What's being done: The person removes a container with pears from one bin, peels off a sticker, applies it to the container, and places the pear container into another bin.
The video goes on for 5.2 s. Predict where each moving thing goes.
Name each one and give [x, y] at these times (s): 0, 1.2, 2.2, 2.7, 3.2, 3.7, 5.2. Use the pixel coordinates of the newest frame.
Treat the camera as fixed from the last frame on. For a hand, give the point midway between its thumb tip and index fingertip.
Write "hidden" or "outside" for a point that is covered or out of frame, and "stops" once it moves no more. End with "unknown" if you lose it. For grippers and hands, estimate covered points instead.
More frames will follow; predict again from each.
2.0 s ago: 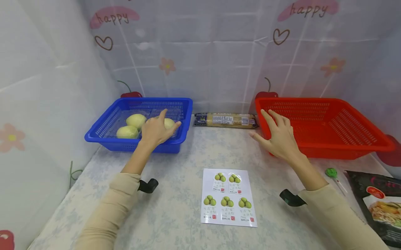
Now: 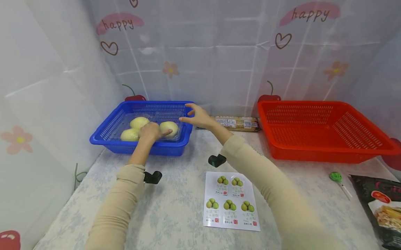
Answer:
clear plastic container with one pear: [168, 127] [169, 122] [179, 109] [192, 109] [208, 108] [224, 110] [229, 131]
left hand: [165, 130] [159, 120] [159, 101] [174, 99] [185, 98] [205, 111] [212, 133]
right hand: [184, 112] [183, 112] [200, 95] [214, 100] [230, 100] [245, 105] [250, 130]

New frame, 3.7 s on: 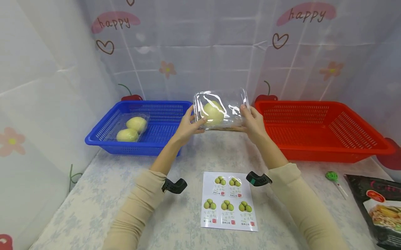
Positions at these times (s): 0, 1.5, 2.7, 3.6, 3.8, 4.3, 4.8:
clear plastic container with one pear: [222, 110] [227, 131] [227, 146] stops
left hand: [202, 111] [209, 133] [210, 146] [209, 151] [212, 156] [226, 179] [227, 189]
right hand: [243, 105] [247, 129] [248, 146] [249, 149] [256, 150] [254, 170] [239, 180]

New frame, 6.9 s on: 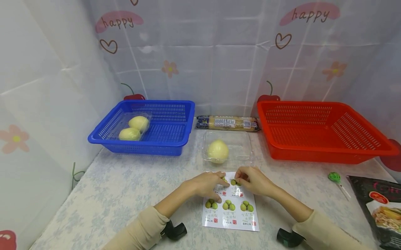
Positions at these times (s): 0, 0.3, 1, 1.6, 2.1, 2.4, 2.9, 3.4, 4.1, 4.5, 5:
pear label sticker: [237, 187] [237, 189] [237, 188] [237, 186] [239, 184] [243, 177] [238, 157] [231, 142] stops
right hand: [238, 181] [239, 184] [242, 184] [243, 182] [244, 179] [246, 171] [242, 154] [234, 140] stops

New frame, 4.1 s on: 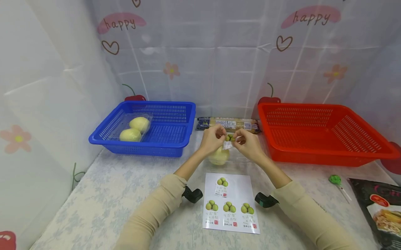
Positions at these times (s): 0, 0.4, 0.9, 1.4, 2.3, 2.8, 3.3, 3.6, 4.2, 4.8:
left hand: [227, 135] [231, 137] [232, 139] [232, 143] stops
right hand: [235, 140] [235, 141] [233, 143] [234, 145] [233, 144] [234, 145] [236, 150] [233, 155] [237, 158] [236, 157]

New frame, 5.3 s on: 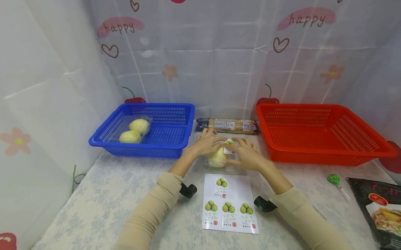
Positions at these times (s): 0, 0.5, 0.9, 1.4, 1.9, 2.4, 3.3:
clear plastic container with one pear: [227, 152] [227, 152] [227, 152] [228, 152] [229, 153] [229, 151] [254, 118]
pear label sticker: [229, 146] [229, 146] [229, 146] [231, 146] [232, 144] [231, 141] [253, 108]
left hand: [228, 141] [227, 140] [227, 140] [226, 140] [223, 143] [219, 144] [239, 123]
right hand: [225, 153] [227, 158] [234, 160] [253, 155] [243, 164] [245, 155] [277, 121]

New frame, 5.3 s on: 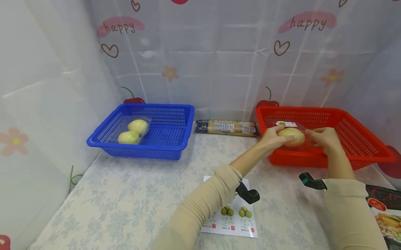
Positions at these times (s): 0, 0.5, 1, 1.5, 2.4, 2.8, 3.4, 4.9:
clear plastic container with two pears: [132, 131] [132, 131] [132, 131] [132, 131] [132, 131] [132, 131] [133, 130] [150, 121]
left hand: [292, 132] [298, 136] [265, 124] [214, 111] [135, 117] [125, 124] [128, 128] [141, 125]

